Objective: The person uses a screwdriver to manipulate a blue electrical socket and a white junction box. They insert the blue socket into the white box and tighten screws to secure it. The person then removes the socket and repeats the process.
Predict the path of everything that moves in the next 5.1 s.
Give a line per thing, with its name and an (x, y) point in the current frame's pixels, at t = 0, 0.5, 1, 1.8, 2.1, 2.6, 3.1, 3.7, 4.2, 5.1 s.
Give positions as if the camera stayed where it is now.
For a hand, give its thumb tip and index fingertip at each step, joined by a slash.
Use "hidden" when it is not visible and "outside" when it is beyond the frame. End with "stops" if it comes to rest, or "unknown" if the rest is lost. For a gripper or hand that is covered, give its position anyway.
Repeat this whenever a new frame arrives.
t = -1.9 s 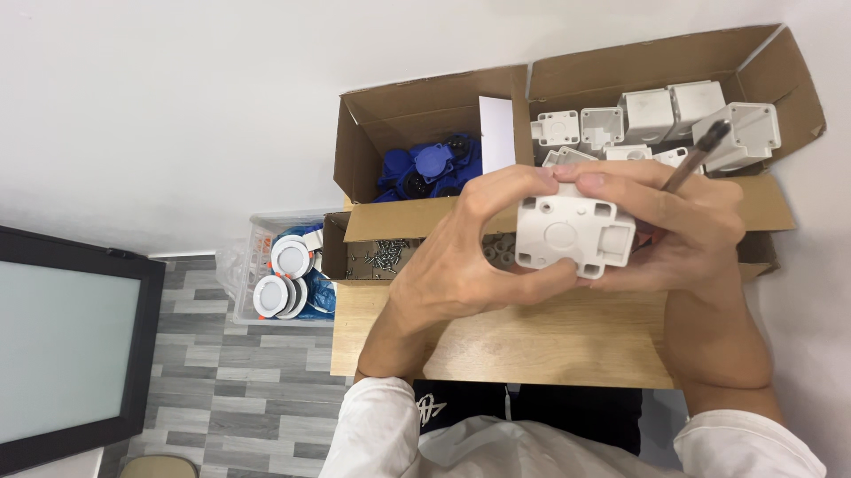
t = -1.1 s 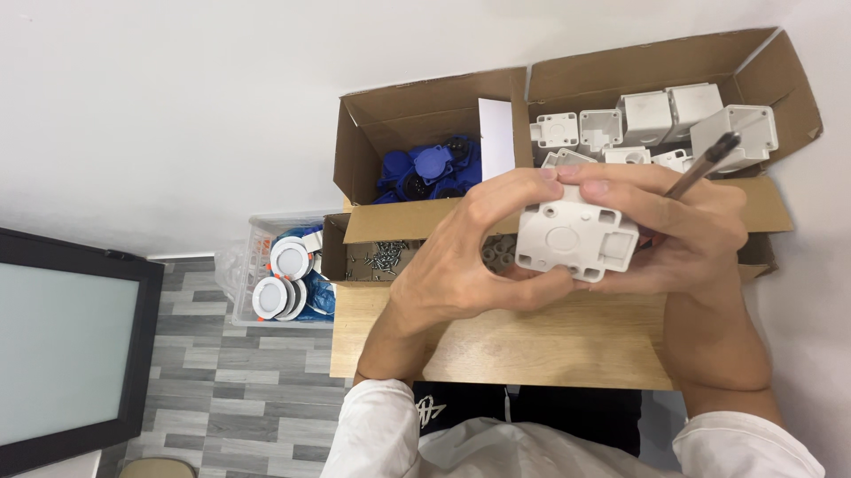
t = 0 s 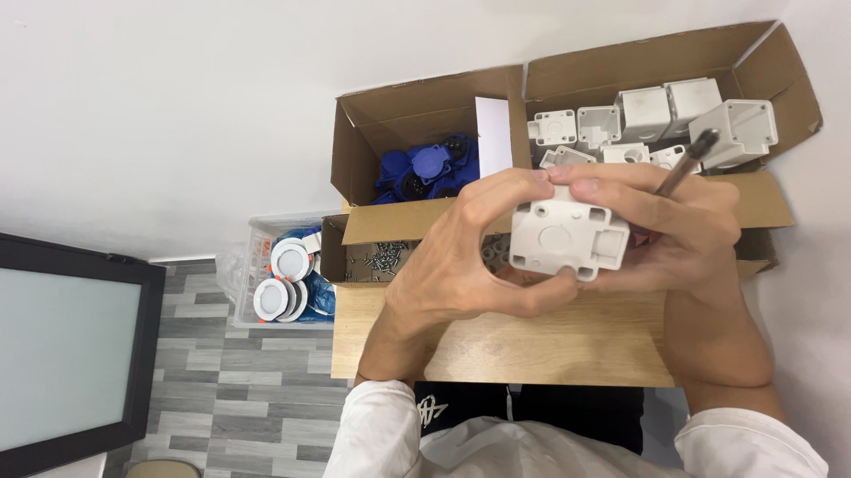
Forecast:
white junction box: (568, 238) (667, 107) (664, 137) hidden hidden hidden hidden hidden hidden hidden
orange-handled screwdriver: (673, 179) (779, 99) (776, 201) (566, 298) (517, 320) (546, 308) (561, 314) (568, 288) (584, 304) (584, 304)
white box with blue socket: hidden hidden hidden hidden (394, 217) (394, 217) (389, 233) (354, 249) (328, 344) (510, 349)
left hand: (566, 281)/(548, 185) (545, 240)/(524, 231) (541, 258)/(532, 246) (267, 235)/(277, 236) (293, 239)/(293, 238) (363, 244)/(344, 240) (352, 237)/(353, 238) (333, 256)/(327, 247) (306, 375)/(301, 359) (503, 380)/(502, 362)
right hand: (562, 267)/(579, 190) (632, 140)/(696, 63) (694, 95)/(740, 77) (628, 276)/(591, 251) (520, 333)/(508, 314) (529, 298)/(521, 310) (544, 306)/(535, 314) (570, 297)/(548, 288) (517, 333)/(513, 328) (510, 388)/(506, 341)

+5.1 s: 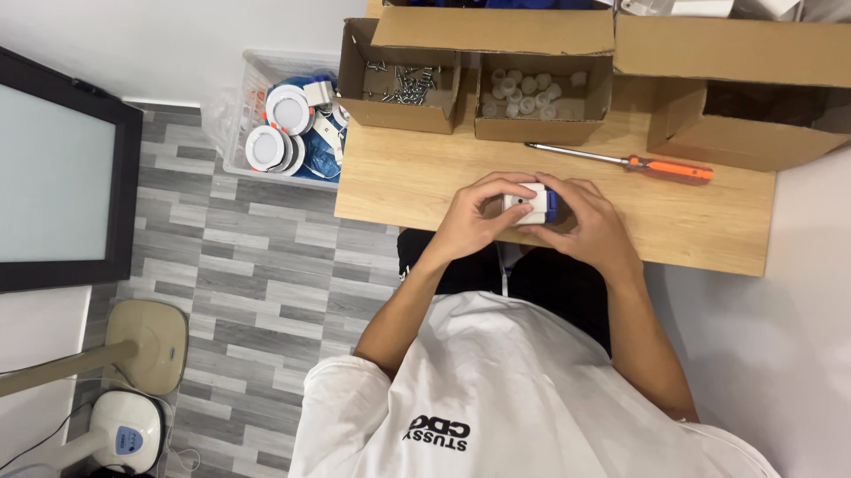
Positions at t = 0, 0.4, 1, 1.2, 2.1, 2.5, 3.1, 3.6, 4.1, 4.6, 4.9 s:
orange-handled screwdriver: (625, 161) (625, 161) (625, 161) (625, 161) (625, 161) (625, 161) (625, 161) (625, 161) (624, 180) (657, 235) (646, 230)
white box with blue socket: (531, 204) (530, 206) (530, 208) (531, 206) (533, 210) (532, 209) (528, 215) (531, 206) (520, 190) stops
white cable grommet: (519, 200) (520, 203) (521, 202) (520, 198) hidden hidden (537, 83) hidden hidden hidden hidden
left hand: (532, 212)/(536, 194) (534, 217)/(535, 186) (525, 212)/(528, 189) (526, 210)/(512, 188) (529, 202)/(541, 185) (530, 200)/(541, 189) (528, 111)/(527, 97) (542, 207)/(538, 183) (539, 198)/(538, 163) (533, 187)/(533, 155) (534, 186)/(533, 155)
right hand: (530, 231)/(540, 178) (530, 231)/(541, 179) (526, 229)/(538, 175) (526, 228)/(538, 175) (527, 223)/(540, 175) (528, 221)/(540, 173) (523, 226)/(541, 179) (619, 192)/(634, 173) (660, 190)/(674, 175) (725, 241)/(724, 233) (710, 236)/(709, 229)

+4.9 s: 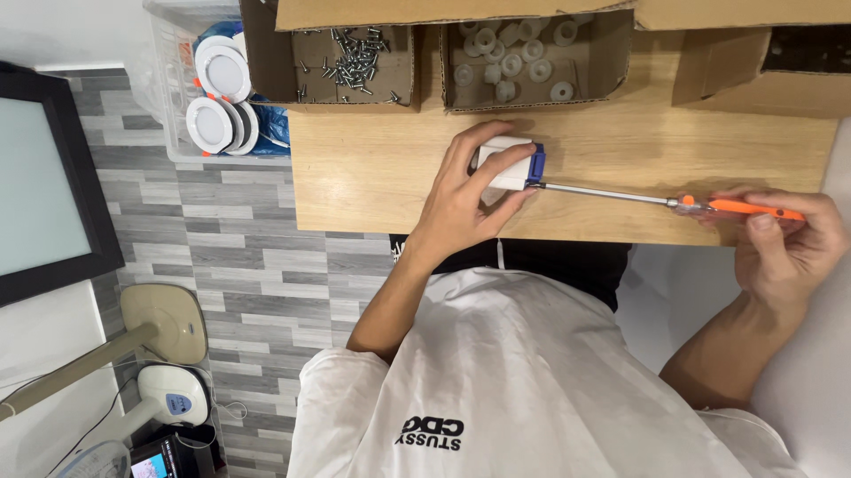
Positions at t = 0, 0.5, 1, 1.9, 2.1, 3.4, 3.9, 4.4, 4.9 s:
right hand: (758, 214)/(756, 201) (733, 217)/(734, 209) (721, 226)/(733, 206) (713, 223)/(732, 207) (710, 239)/(731, 202) (746, 202)/(720, 202) (734, 203)/(726, 191) (719, 229)/(738, 197) (722, 231)/(750, 220)

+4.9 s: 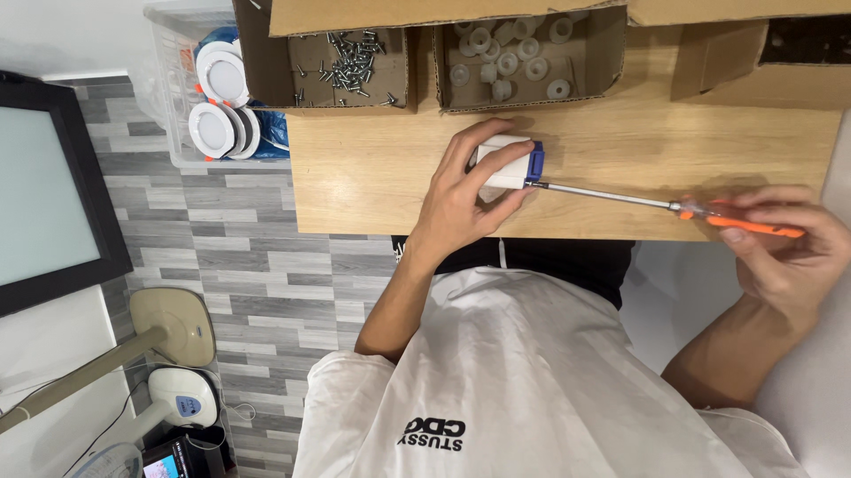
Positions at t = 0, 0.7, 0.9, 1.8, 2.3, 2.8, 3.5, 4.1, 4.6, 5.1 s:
orange-handled screwdriver: (673, 206) (670, 204) (669, 207) (668, 204) (668, 204) (666, 203) (673, 205) (678, 211) (700, 220) (727, 208)
left hand: (535, 185)/(529, 145) (535, 185)/(529, 145) (534, 184)/(530, 145) (534, 183)/(529, 145) (526, 180)/(529, 143) (525, 178)/(528, 143) (527, 179)/(528, 144) (528, 180)/(531, 147) (550, 207)/(545, 196) (437, 113)/(426, 103)
right hand: (724, 227)/(752, 216) (733, 216)/(738, 197) (731, 201)/(731, 197) (741, 196)/(726, 197) (732, 211)/(733, 194) (728, 209)/(729, 194) (727, 210)/(736, 200) (722, 236)/(740, 245) (751, 251)/(768, 269) (784, 234)/(801, 213)

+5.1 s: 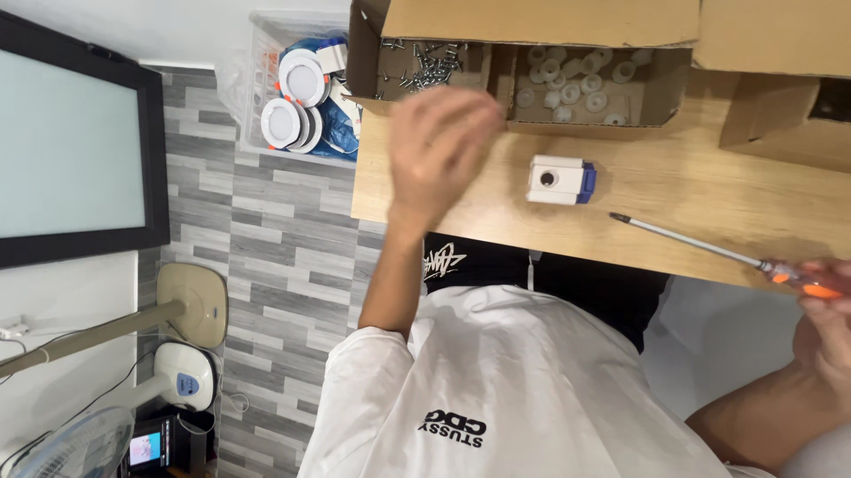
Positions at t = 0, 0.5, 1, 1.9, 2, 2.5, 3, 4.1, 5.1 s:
orange-handled screwdriver: (758, 264) (758, 246) (734, 239) (706, 243) (701, 245) (698, 244) stops
left hand: (503, 124)/(496, 113) (569, 199)/(564, 156) (574, 209)/(576, 175) (578, 213)/(580, 183) stops
right hand: (814, 297)/(832, 278) outside (822, 272)/(829, 254) (783, 261)/(792, 251) (785, 257)/(771, 248) (736, 271)/(761, 265) (748, 264)/(773, 254) (744, 260)/(754, 250) (757, 245)/(748, 245)

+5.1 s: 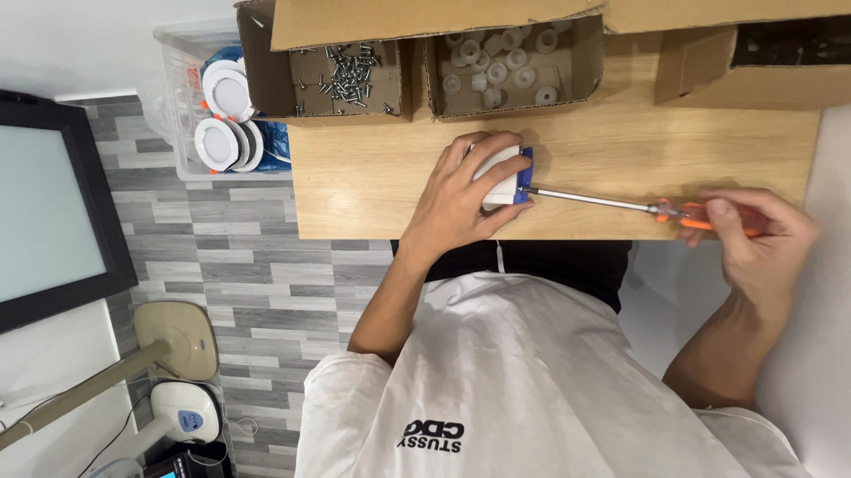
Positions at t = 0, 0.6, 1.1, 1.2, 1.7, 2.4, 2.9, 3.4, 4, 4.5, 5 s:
orange-handled screwdriver: (653, 208) (656, 208) (653, 208) (654, 206) (654, 207) (658, 204) (668, 203) (670, 202) (680, 189) (683, 188) (665, 201)
left hand: (534, 198)/(526, 162) (521, 197)/(525, 163) (515, 189)/(524, 164) (514, 188)/(523, 164) (516, 187)/(524, 165) (515, 187)/(523, 165) (530, 185)/(523, 169) (471, 173)/(464, 165) (413, 148)/(399, 145) (528, 202)/(511, 149) (526, 199)/(513, 178)
right hand: (712, 195)/(704, 196) (708, 204)/(714, 196) (712, 196)/(709, 196) (704, 206)/(716, 197) (708, 205)/(713, 199) (710, 210)/(719, 200) (721, 221)/(737, 209) (727, 218)/(740, 208) (738, 216)/(754, 199) (766, 203)/(769, 192) (745, 211)/(753, 198)

